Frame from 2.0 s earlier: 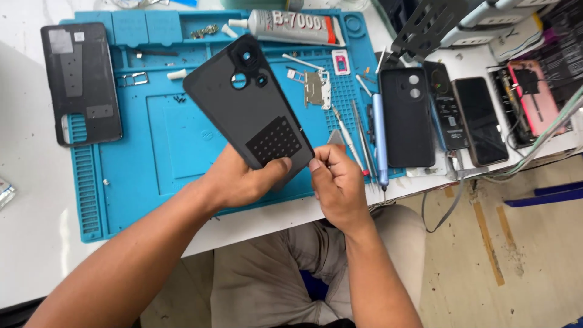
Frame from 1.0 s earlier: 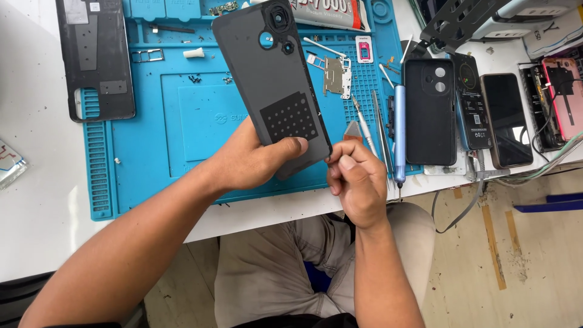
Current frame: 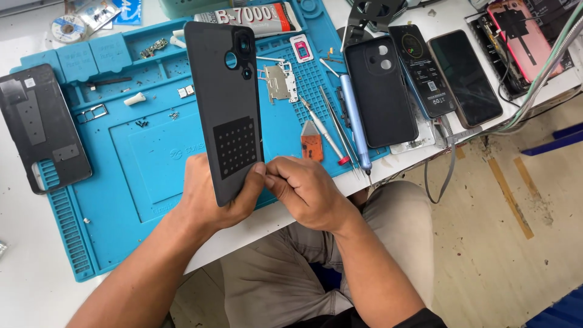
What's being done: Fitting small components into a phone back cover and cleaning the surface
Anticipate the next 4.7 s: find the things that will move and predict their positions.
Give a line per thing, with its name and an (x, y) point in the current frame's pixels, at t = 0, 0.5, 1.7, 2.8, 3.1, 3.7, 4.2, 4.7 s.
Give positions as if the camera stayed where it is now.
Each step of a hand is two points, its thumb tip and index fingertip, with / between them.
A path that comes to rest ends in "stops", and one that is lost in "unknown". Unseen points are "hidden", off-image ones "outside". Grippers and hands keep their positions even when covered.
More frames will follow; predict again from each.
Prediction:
dark gray phone back cover with dotted pad: (226, 109) (253, 117) (251, 111) (238, 108) (241, 108) (239, 107) (253, 106) (260, 110)
left hand: (261, 158)/(240, 190) (271, 174)/(275, 184) (266, 174)/(258, 206) (257, 160)/(262, 187) (260, 159)/(263, 186) (260, 159)/(263, 187) (266, 156)/(262, 185) (264, 161)/(256, 188)
right hand: (264, 173)/(269, 190) (271, 191)/(291, 201) (295, 177)/(301, 189) (284, 171)/(281, 166) (288, 167)/(280, 168) (277, 171)/(279, 178) (269, 166)/(269, 175) (271, 161)/(273, 178)

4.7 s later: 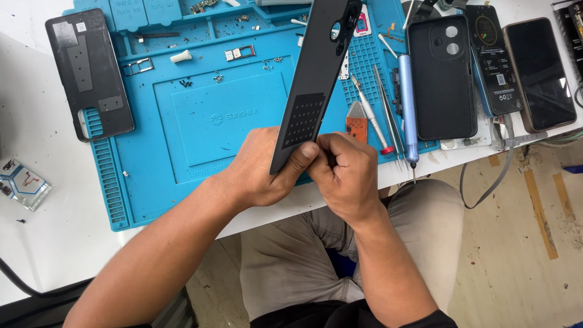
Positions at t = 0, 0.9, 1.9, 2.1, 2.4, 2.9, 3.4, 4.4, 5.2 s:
dark gray phone back cover with dotted pad: (315, 82) (312, 79) (306, 76) (316, 77) (321, 84) (319, 83) (317, 83) (298, 75) (297, 68)
left hand: (314, 138)/(299, 166) (312, 131)/(296, 165) (306, 127)/(294, 165) (309, 135)/(297, 163) (310, 144)/(296, 165) (305, 140)/(288, 171) (311, 140)/(305, 172) (302, 133)/(303, 162) (300, 127)/(299, 160)
right hand: (317, 139)/(316, 157) (316, 142)/(309, 153) (314, 149)/(308, 151) (317, 149)/(311, 155) (317, 147)/(314, 163) (322, 154)/(320, 167) (339, 150)/(334, 160) (383, 157)/(381, 174) (366, 205)/(350, 199)

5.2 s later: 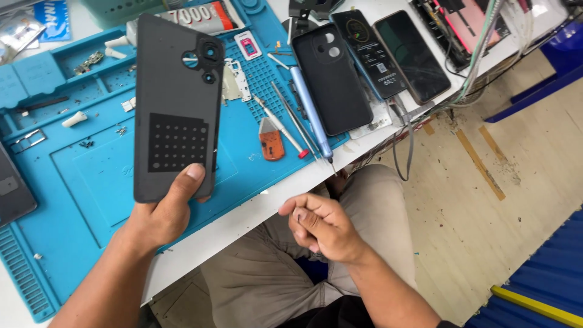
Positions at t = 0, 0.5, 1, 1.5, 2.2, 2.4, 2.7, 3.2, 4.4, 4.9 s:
dark gray phone back cover with dotted pad: (179, 109) (168, 113) (167, 117) (170, 114) (173, 111) (160, 111) (164, 112) (175, 110) (158, 101) (179, 111)
left hand: (199, 161)/(211, 192) (193, 165)/(204, 194) (192, 163)/(208, 189) (193, 162)/(200, 186) (196, 157)/(209, 184) (188, 155)/(203, 189) (190, 156)/(203, 189) (201, 160)/(203, 170) (191, 156)/(210, 182) (203, 163)/(222, 189)
right hand: (297, 212)/(282, 211) (296, 224)/(290, 231) (281, 239)/(292, 243) (258, 293)/(267, 296) (362, 198)/(367, 202) (358, 167)/(364, 168) (365, 158)/(372, 166) (356, 285)/(355, 272) (239, 320)/(246, 307) (214, 169)/(220, 171)

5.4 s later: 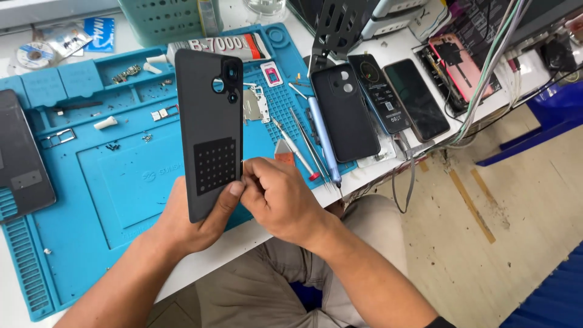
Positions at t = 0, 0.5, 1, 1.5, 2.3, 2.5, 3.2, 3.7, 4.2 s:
dark gray phone back cover with dotted pad: (210, 132) (218, 127) (211, 131) (212, 129) (213, 129) (214, 129) (196, 138) (206, 133) (214, 133)
left hand: (237, 173)/(230, 206) (234, 171)/(224, 207) (235, 172)/(229, 207) (237, 167)/(236, 201) (234, 164)/(234, 197) (234, 165)/(232, 198) (224, 187)/(225, 174) (230, 184)/(226, 189) (233, 184)/(224, 205)
right hand: (245, 175)/(244, 184) (245, 175)/(239, 184) (251, 170)/(245, 177) (404, 142)/(428, 125) (397, 138)/(414, 104) (384, 122)/(409, 100) (372, 114)/(399, 113) (383, 128)/(407, 102) (375, 120)/(401, 86)

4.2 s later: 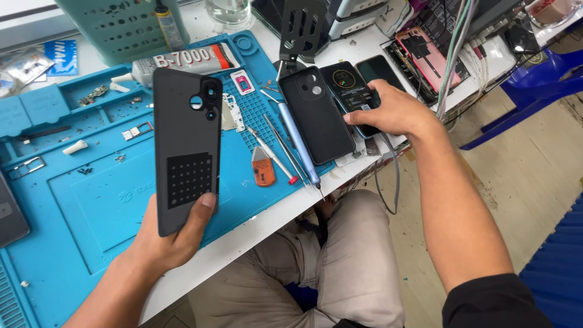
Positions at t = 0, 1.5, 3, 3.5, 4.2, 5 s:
blue phone with printed screen film: (353, 97) (359, 103) (357, 96) (357, 96) (356, 95) (387, 86)
black phone with blank screen: (378, 73) (378, 73) (378, 73) (378, 73) (378, 73) (363, 91)
right hand: (348, 119)/(371, 83) (362, 122)/(371, 87) (357, 129)/(379, 83) (358, 127)/(376, 83) (359, 126)/(376, 82) (384, 110)/(406, 74)

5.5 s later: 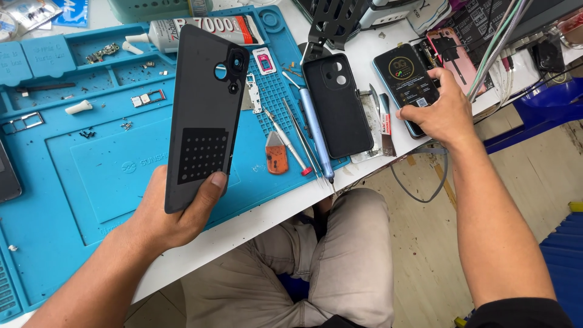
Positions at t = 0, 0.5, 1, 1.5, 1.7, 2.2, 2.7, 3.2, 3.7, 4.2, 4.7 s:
blue phone with printed screen film: (410, 87) (405, 87) (401, 87) (398, 87) (397, 87) (397, 86) (397, 87) (397, 87) (396, 88) (393, 84) (391, 85)
right hand: (401, 112)/(428, 77) (398, 113)/(424, 77) (394, 113)/(420, 76) (390, 114)/(418, 76) (390, 113)/(417, 75) (391, 113)/(417, 76) (390, 113)/(417, 76) (388, 114)/(417, 74) (387, 115)/(417, 75) (388, 111)/(416, 68) (383, 110)/(419, 74)

